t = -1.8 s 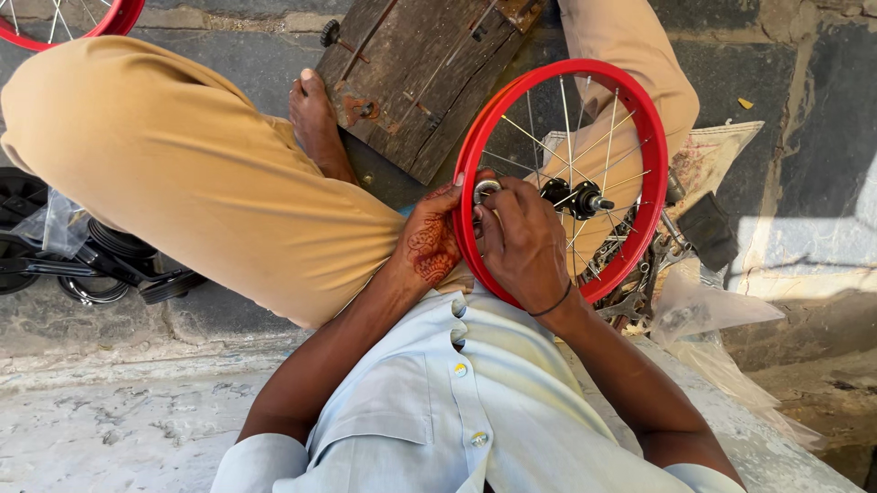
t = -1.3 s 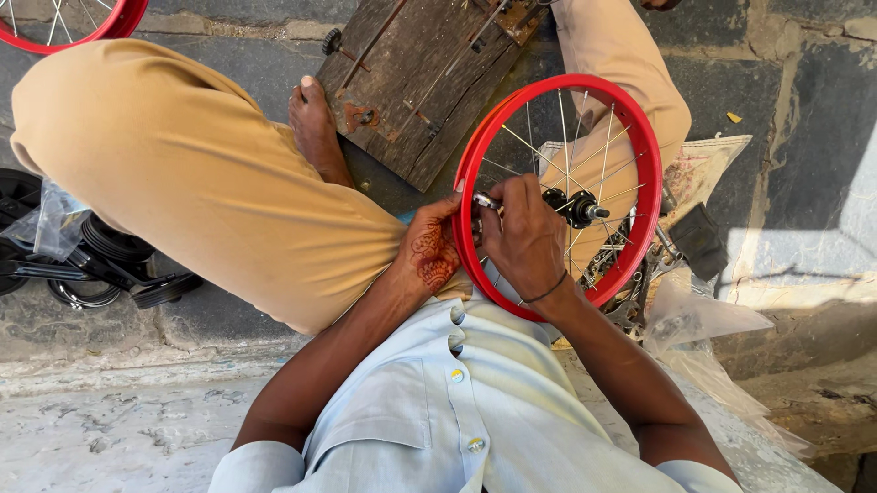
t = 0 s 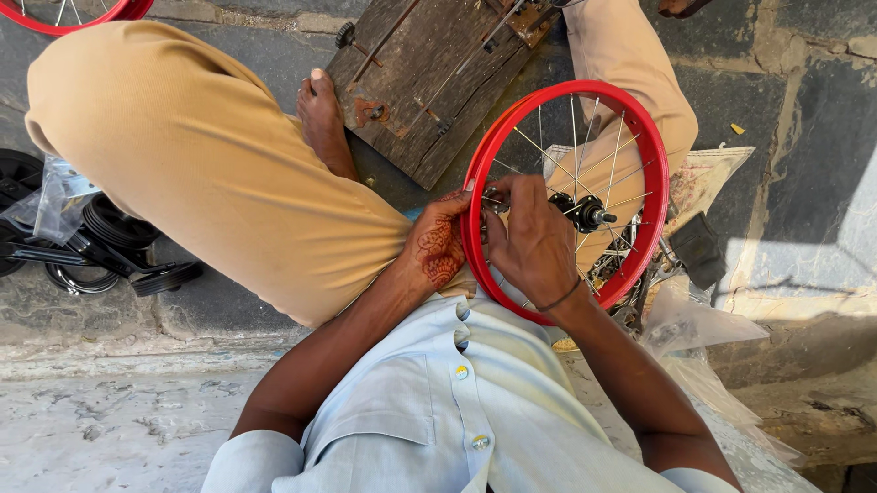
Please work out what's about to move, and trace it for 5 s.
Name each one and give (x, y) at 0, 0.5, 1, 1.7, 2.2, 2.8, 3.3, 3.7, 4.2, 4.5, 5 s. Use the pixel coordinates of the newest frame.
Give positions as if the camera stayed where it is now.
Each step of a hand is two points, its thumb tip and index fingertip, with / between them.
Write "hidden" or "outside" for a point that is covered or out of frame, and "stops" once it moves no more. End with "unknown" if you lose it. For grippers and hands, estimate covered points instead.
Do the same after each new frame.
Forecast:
round metal spoke wrench: (493, 200) (509, 201) (490, 183) (489, 190) (487, 194) (485, 196) (490, 191) (485, 191) (485, 193) (495, 193) (485, 185)
left hand: (466, 194)/(482, 197) (466, 159)/(470, 186) (452, 181)/(466, 188) (456, 179)/(473, 190) (454, 185)/(467, 193) (453, 184)/(467, 196) (454, 183)/(469, 182) (449, 183)/(463, 193) (451, 183)/(461, 188) (462, 151)/(472, 176) (448, 179)/(458, 178)
right hand: (489, 214)/(502, 190) (498, 210)/(513, 198) (494, 188)/(491, 169) (489, 201)/(500, 174) (489, 201)/(504, 174) (485, 205)/(499, 170) (485, 213)/(498, 195) (484, 204)/(495, 178) (482, 202)/(494, 189) (487, 199)/(498, 196) (487, 202)/(495, 173)

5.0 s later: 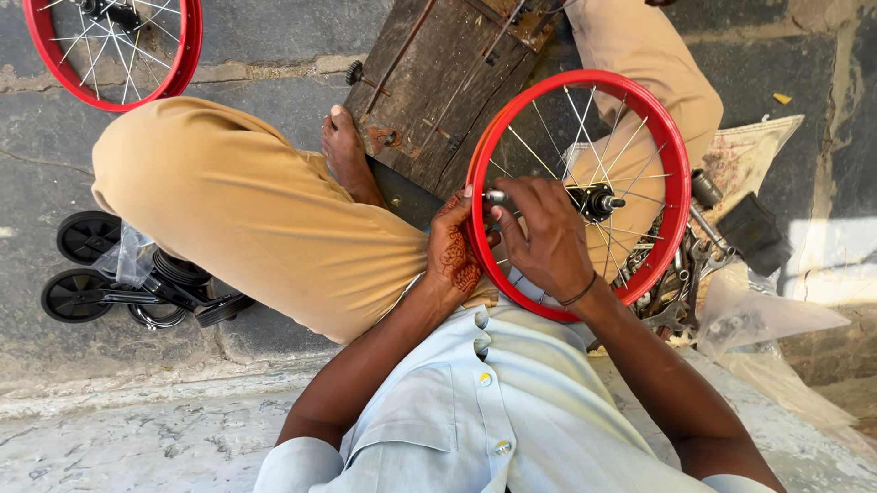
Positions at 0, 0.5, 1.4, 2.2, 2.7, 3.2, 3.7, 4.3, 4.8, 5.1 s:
round metal spoke wrench: (495, 196) (500, 201) (507, 200) (513, 203) (505, 201) (508, 208) (531, 198) (495, 209) (495, 211) (494, 204)
left hand: (466, 194)/(476, 192) (471, 194)/(485, 192) (477, 195)/(489, 193) (484, 200)/(504, 191) (480, 201)/(499, 191) (485, 199)/(501, 195) (464, 178)/(483, 198) (471, 197)/(483, 195) stops
right hand: (500, 212)/(503, 184) (493, 219)/(500, 184) (515, 211)/(513, 181) (523, 207)/(521, 189) (502, 222)/(513, 214) (509, 215)/(514, 188) (523, 216)/(536, 199) (502, 214)/(497, 200) (507, 219)/(501, 199) (502, 209)/(498, 192)

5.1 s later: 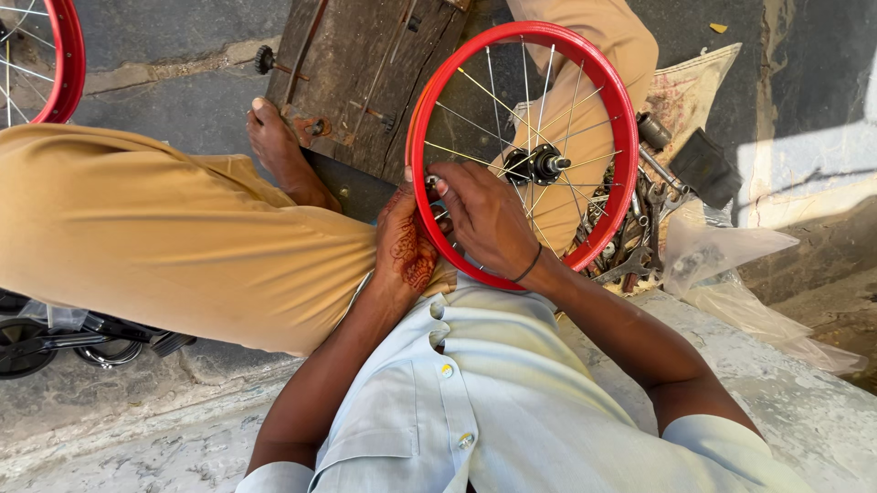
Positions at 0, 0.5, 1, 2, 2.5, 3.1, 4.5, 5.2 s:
red spoked bicycle wheel: (529, 160) (527, 164) (528, 165) (537, 165) (537, 167) (542, 169) (540, 176) (532, 166)
round metal spoke wrench: (433, 183) (434, 185) (434, 188) (437, 186) (444, 183) (443, 190) (445, 193) (483, 193)
left hand: (410, 175)/(428, 178) (405, 185)/(425, 179) (411, 189)/(423, 188) (420, 183)/(432, 176) (423, 185)/(439, 179) (425, 189)/(437, 192) (426, 185)/(436, 192) (414, 174)/(420, 188)
right hand: (442, 188)/(435, 170) (438, 206)/(444, 175) (437, 196)/(445, 175) (440, 205)/(450, 188) (440, 200)/(454, 165) (441, 199)/(449, 183) (441, 200)/(455, 183) (477, 210)/(490, 180)

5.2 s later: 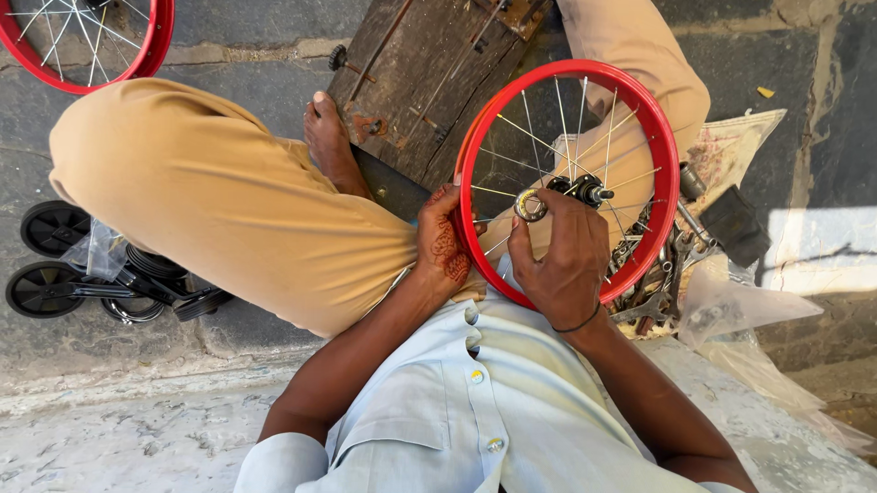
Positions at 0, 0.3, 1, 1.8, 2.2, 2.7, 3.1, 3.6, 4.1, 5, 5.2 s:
round metal spoke wrench: (530, 205) (491, 199) (490, 201) (500, 194) (494, 195) (496, 192) (494, 194) (496, 194) (492, 193) (494, 183) (481, 189)
left hand: (457, 180)/(460, 194) (459, 192)/(474, 192) (463, 190)/(477, 192) (475, 182)/(494, 182) (471, 184)/(488, 180) (472, 185)/(485, 184) (471, 187)/(489, 184) (471, 192)/(484, 189) (474, 184)/(498, 182) (450, 172)/(463, 160) (454, 179)/(468, 176)
right hand: (521, 221)/(539, 194) (492, 213)/(495, 190) (492, 224)/(493, 190) (501, 204)/(516, 182) (497, 203)/(503, 175) (493, 210)/(500, 192) (494, 213)/(504, 202) (490, 204)/(506, 188) (487, 222)/(497, 207) (491, 200)/(500, 175) (487, 199)/(486, 178)

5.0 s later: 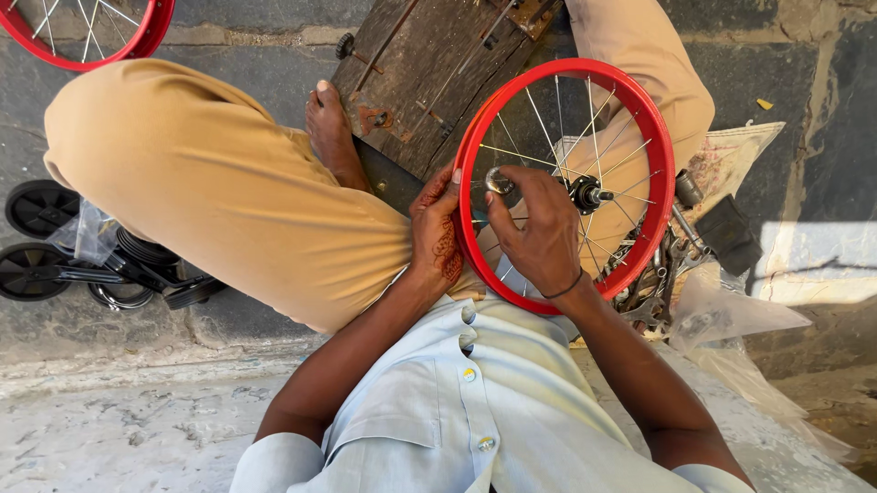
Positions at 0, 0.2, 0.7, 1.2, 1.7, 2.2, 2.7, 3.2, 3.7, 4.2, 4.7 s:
red spoked bicycle wheel: (570, 189) (573, 189) (577, 193) (582, 202) (582, 199) (580, 198) (579, 202) (576, 202) (581, 194) (580, 199) (580, 201)
left hand: (454, 167)/(466, 156) (457, 175)/(471, 172) (459, 183)/(471, 183) (467, 181)/(478, 189) (468, 176)/(486, 177) (466, 179)/(481, 184) (466, 178)/(487, 186) (441, 135)/(474, 163) (463, 170)/(468, 184) (467, 177)/(480, 186) (476, 171)/(484, 178)
right hand: (494, 197)/(505, 172) (490, 195)/(490, 174) (475, 196)/(485, 173) (494, 196)/(506, 165) (489, 206)/(504, 191) (488, 197)/(502, 180) (487, 202)/(508, 177) (483, 210)/(491, 198) (495, 200)/(501, 174) (490, 206)/(502, 170) (505, 195)/(517, 184)

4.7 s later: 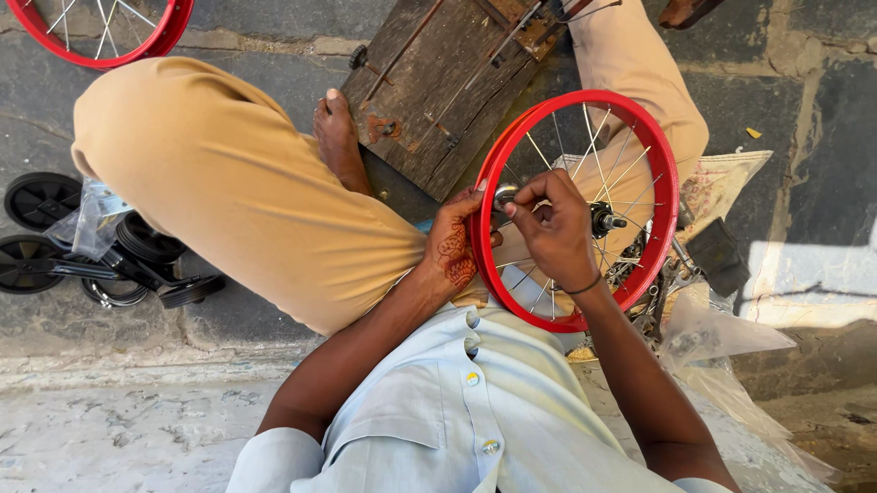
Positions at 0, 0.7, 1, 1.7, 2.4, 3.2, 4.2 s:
left hand: (483, 183)/(490, 190) (474, 185)/(485, 193) (476, 190)/(485, 182) (473, 191)/(495, 188) (477, 183)/(493, 190) (464, 192)/(475, 193) (466, 185)/(483, 194)
right hand: (510, 207)/(522, 197) (503, 209)/(507, 184) (504, 215)/(519, 201) (494, 219)/(504, 204) (501, 213)/(499, 191) (495, 197)/(492, 179) (491, 221)/(499, 184)

